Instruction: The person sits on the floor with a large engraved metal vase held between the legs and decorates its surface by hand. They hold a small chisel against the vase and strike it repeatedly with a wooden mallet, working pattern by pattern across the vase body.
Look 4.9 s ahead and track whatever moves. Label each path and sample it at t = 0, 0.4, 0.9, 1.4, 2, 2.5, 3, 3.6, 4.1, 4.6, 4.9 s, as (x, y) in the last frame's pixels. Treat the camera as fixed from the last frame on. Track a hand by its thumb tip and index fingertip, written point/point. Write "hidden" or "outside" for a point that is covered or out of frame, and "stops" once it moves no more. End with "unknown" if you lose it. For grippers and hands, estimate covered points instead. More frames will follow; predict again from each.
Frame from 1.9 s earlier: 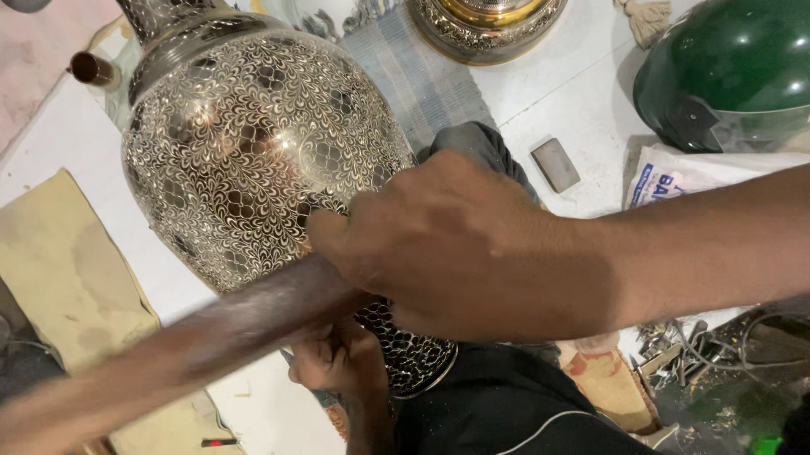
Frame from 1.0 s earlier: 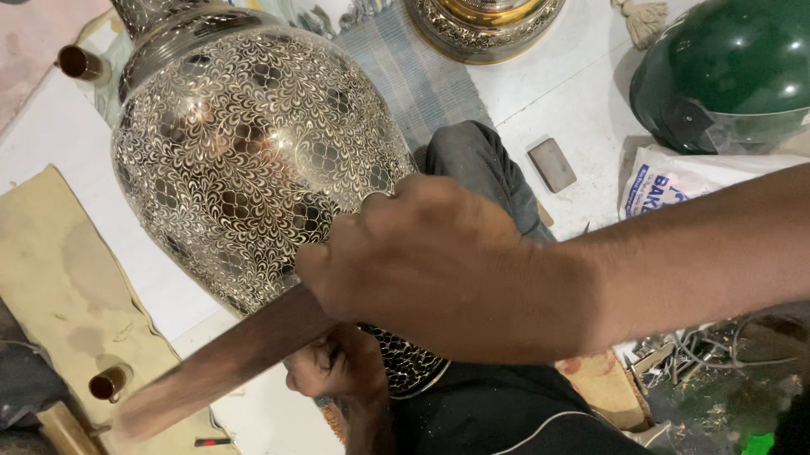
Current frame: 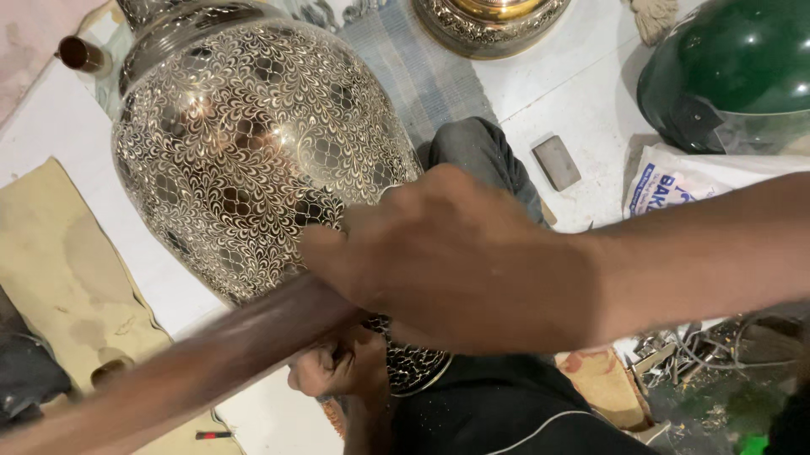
long wooden mallet stick: (221, 356) (277, 342) (280, 331) (238, 356) (479, 124) (444, 224) (372, 179) (358, 241) (361, 227) (358, 215) (375, 131)
small dark metal chisel: hidden hidden hidden hidden (318, 302) (358, 278) (364, 264) (367, 276) (369, 267) (373, 261) (376, 255)
left hand: (331, 311)/(345, 342) (337, 307)/(347, 317) (338, 304)/(338, 298) (336, 305)/(347, 308) (341, 299)/(317, 279) (340, 286)/(347, 252) (333, 293)/(349, 251) (337, 287)/(358, 258) (337, 288)/(355, 250) (338, 286)/(356, 244) (342, 279)/(363, 244)
right hand: (378, 290)/(360, 257) (371, 259)/(394, 241) (383, 266)/(395, 255) (399, 296)/(376, 255) (443, 215)/(456, 194) (485, 292)/(495, 272) (506, 253)/(488, 222) (511, 252)/(495, 224) (512, 253)/(490, 217) (495, 253)/(487, 217) (505, 252)/(497, 224)

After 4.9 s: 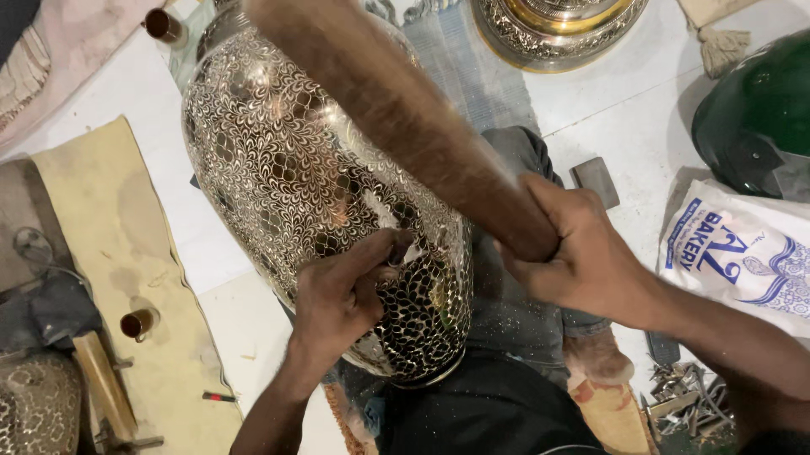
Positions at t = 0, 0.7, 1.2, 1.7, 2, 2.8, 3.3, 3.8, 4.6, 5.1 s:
long wooden mallet stick: (418, 126) (412, 215) (476, 156) (454, 211) (464, 186) (498, 161) (498, 154) (476, 195) (449, 200) (509, 152)
small dark metal chisel: (399, 248) (405, 255) (421, 242) (425, 248) (434, 238) (441, 236) (438, 235) (437, 240) (431, 244) (435, 235)
left hand: (363, 267)/(388, 235) (370, 272)/(401, 233) (380, 262)/(403, 235) (395, 259)/(420, 238) (390, 267)/(421, 230) (410, 271)/(431, 221) (406, 264)/(430, 221) (406, 264)/(431, 224) (407, 263)/(431, 224) (402, 265)/(421, 218)
right hand: (528, 264)/(524, 234) (527, 272)/(521, 236) (534, 270)/(530, 240) (542, 261)/(537, 235) (535, 253)/(535, 229) (536, 252)/(539, 229) (551, 255)/(543, 227) (541, 255)/(536, 228) (534, 252)/(526, 222) (542, 252)/(538, 219)

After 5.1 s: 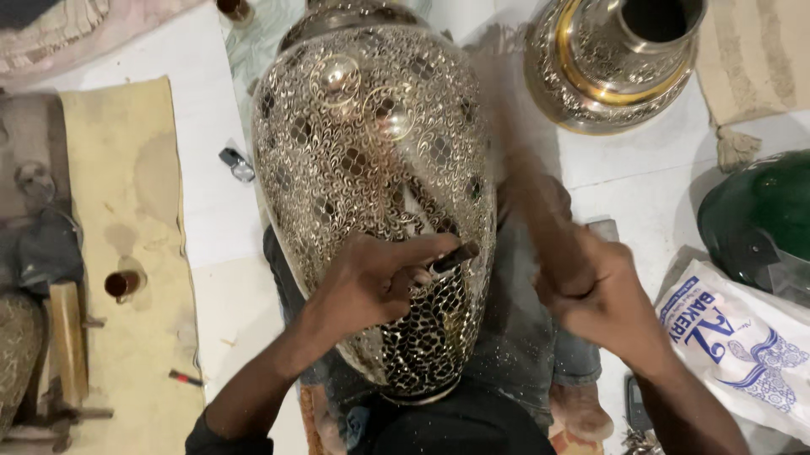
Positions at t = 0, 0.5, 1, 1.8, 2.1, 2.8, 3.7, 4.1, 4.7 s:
long wooden mallet stick: (534, 196) (493, 208) (495, 226) (475, 241) (500, 221) (484, 232) (539, 216) (509, 234) (670, 228)
small dark metal chisel: (453, 258) (421, 238) (443, 271) (437, 267) (446, 257) (446, 260) (466, 259) (465, 263) (478, 265)
left hand: (413, 280)/(445, 238) (389, 263)/(424, 216) (396, 275)/(442, 259) (402, 274)/(430, 253) (401, 273)/(438, 248) (416, 274)/(447, 245) (416, 273)/(459, 246) (416, 268)/(471, 255) (436, 258)/(483, 254)
right hand: (547, 295)/(549, 263) (509, 295)/(509, 268) (517, 310)/(523, 289) (545, 300)/(546, 278) (548, 299)/(550, 280) (541, 301)/(541, 279) (541, 297)/(552, 283) (537, 316)/(536, 291) (536, 299)/(563, 312)

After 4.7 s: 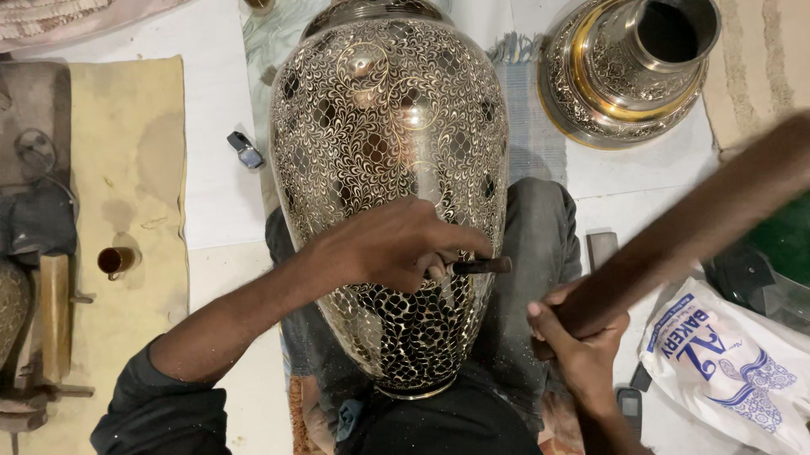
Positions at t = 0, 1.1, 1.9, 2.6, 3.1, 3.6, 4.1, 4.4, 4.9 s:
long wooden mallet stick: (671, 243) (595, 269) (630, 292) (621, 300) (527, 284) (638, 326) (523, 283) (600, 322) (602, 347)
small dark metal chisel: (480, 267) (478, 272) (479, 282) (479, 284) (475, 285) (475, 286) (472, 286) (472, 291) (471, 293)
left hand: (438, 257)/(486, 255) (437, 258)/(491, 262) (437, 271)/(487, 270) (441, 265)/(493, 280) (432, 254)/(489, 276) (438, 267)/(487, 279) (432, 259)/(483, 279) (437, 267)/(478, 286) (442, 267)/(489, 281)
right hand: (534, 304)/(560, 319) (517, 323)/(531, 322) (509, 328)/(518, 326) (505, 323)/(518, 323) (509, 332)/(526, 323) (504, 324)/(517, 321) (495, 333)/(511, 316) (498, 322)/(522, 313) (501, 326)/(516, 319)

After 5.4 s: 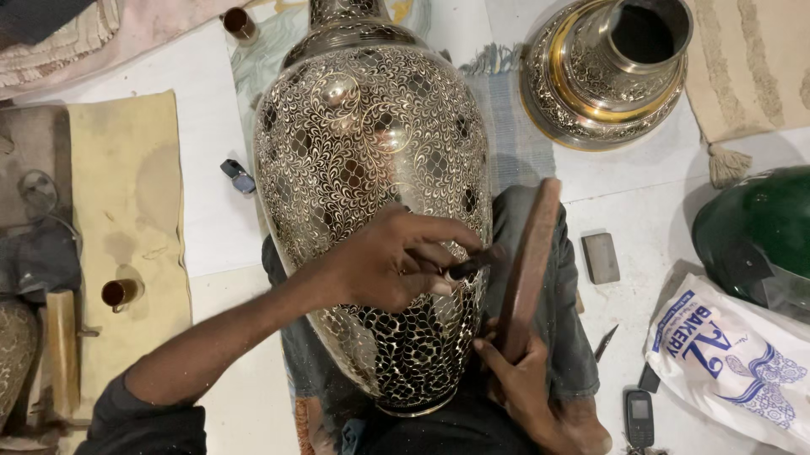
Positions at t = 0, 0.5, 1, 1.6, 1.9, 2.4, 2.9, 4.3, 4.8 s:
long wooden mallet stick: (532, 276) (530, 277) (529, 286) (541, 284) (529, 286) (607, 320) (588, 327) (456, 151) (427, 229)
small dark metal chisel: (473, 264) (467, 281) (473, 290) (481, 255) (475, 267) (469, 294) (473, 295) (413, 257) (411, 269)
left hand: (435, 282)/(479, 245) (418, 276)/(474, 270) (442, 284)/(480, 283) (428, 264)/(486, 248) (425, 272)/(487, 262) (424, 277)/(478, 288) (446, 284)/(497, 285) (369, 278)/(402, 245) (381, 282)/(404, 264)
right hand: (475, 339)/(490, 323) (481, 343)/(502, 326) (500, 354)/(521, 341) (479, 352)/(495, 334) (472, 355)/(489, 337) (490, 352)/(509, 348) (491, 343)/(513, 333) (544, 293)/(538, 256) (543, 294)/(537, 262)

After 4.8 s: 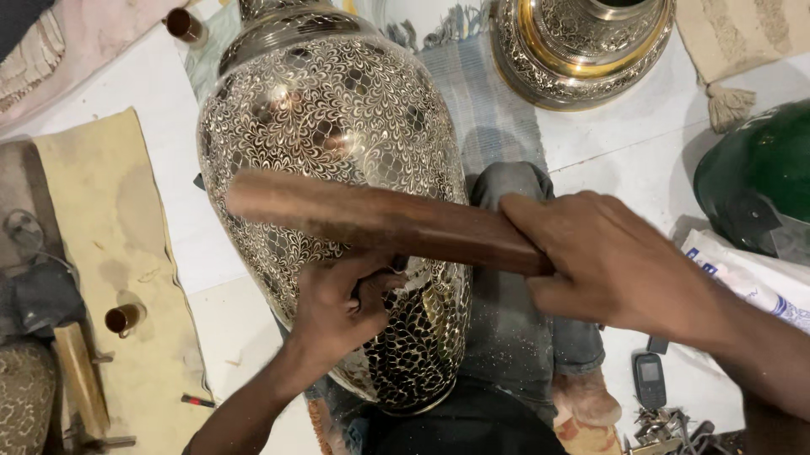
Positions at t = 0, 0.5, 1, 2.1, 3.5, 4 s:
long wooden mallet stick: (405, 225) (379, 176) (364, 225) (368, 210) (376, 204) (370, 136)
small dark metal chisel: (399, 264) (388, 248) (388, 262) (394, 256) (394, 251) (397, 246)
left hand: (369, 282)/(391, 261) (357, 276)/(375, 236) (364, 279)/(381, 254) (373, 288)/(383, 244) (371, 280)/(383, 240) (357, 265)/(389, 230)
right hand: (532, 280)/(523, 245) (498, 260)/(476, 214) (512, 262)/(499, 231) (500, 268)/(485, 223) (507, 263)/(493, 215) (501, 260)/(497, 217)

